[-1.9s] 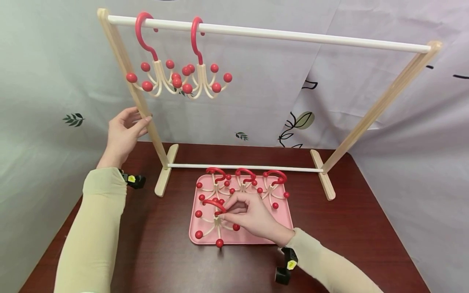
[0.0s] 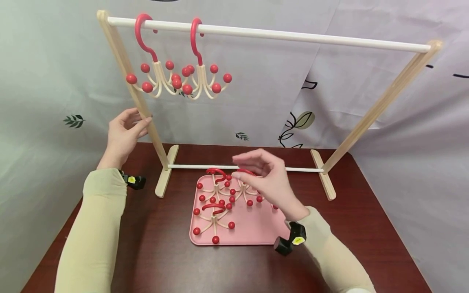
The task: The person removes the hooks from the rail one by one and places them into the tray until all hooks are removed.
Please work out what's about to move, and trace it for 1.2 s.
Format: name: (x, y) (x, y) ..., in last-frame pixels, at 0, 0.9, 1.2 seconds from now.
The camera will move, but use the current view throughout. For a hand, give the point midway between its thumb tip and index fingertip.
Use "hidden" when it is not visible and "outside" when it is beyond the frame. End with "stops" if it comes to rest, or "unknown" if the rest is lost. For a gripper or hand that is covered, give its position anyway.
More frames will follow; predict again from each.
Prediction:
right hand: (233, 168) (245, 94) unknown

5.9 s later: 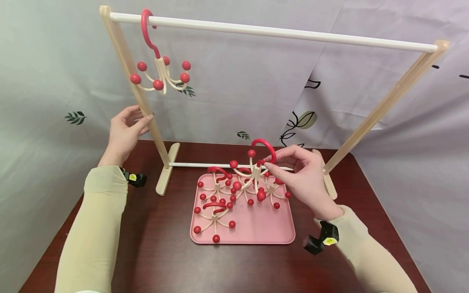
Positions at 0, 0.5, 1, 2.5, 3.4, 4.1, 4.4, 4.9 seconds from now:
red and cream multi-prong hook: (256, 171) (255, 195) (251, 210) (245, 219) stops
right hand: (267, 163) (264, 189) (259, 207) (251, 217) (252, 208) (265, 183) (264, 173) (254, 152)

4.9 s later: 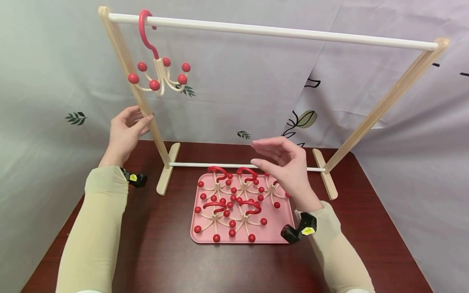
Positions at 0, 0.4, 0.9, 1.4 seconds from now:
right hand: (254, 152) (242, 127) (226, 87) unknown

